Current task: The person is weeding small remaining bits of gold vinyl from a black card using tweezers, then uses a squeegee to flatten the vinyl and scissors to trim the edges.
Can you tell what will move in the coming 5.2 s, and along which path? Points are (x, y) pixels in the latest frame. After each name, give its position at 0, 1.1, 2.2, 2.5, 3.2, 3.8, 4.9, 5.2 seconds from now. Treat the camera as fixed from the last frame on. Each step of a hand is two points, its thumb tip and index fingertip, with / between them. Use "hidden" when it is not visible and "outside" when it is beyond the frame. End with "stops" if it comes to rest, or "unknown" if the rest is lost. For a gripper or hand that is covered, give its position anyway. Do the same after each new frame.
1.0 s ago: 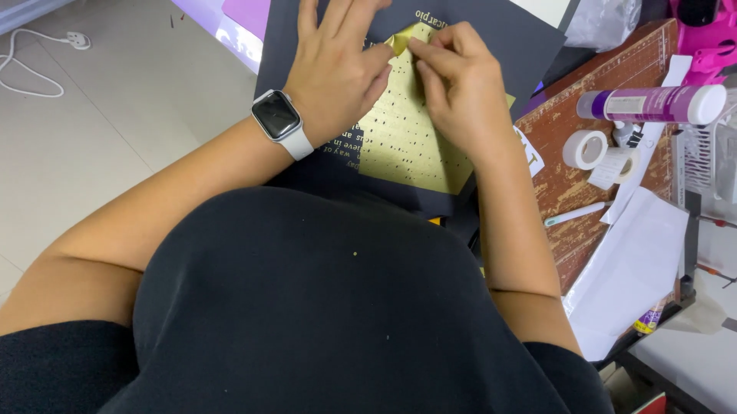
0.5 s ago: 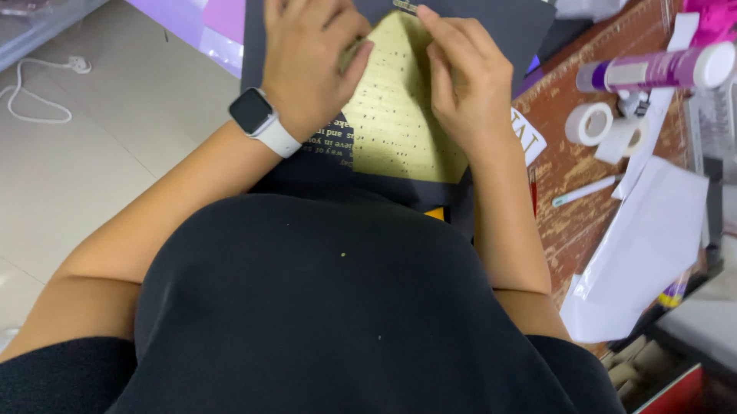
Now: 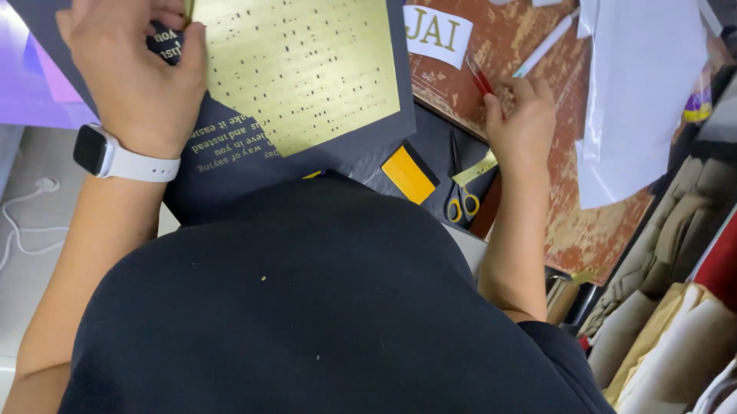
red-handled curved tweezers: (480, 79) (211, 24) (199, 26) (200, 26) (201, 25) outside outside outside
black card with gold lettering: (248, 75) (233, 53) (231, 50) (234, 50) (228, 50) (218, 41) stops
gold vinyl sheet: (297, 63) (269, 73) (265, 72) (267, 73) (267, 72) (267, 67) (257, 67) (255, 69)
left hand: (185, 29)/(179, 26) outside/(149, 13) outside/(149, 14) outside/(147, 13) (172, 21)/(178, 22) (174, 31)/(168, 22) (148, 1)/(156, 15) (148, 3)/(161, 21)
right hand: (492, 96)/(499, 83) (229, 31)/(217, 12) (225, 32)/(214, 21) (225, 32)/(215, 20) (227, 31)/(215, 20) outside outside outside

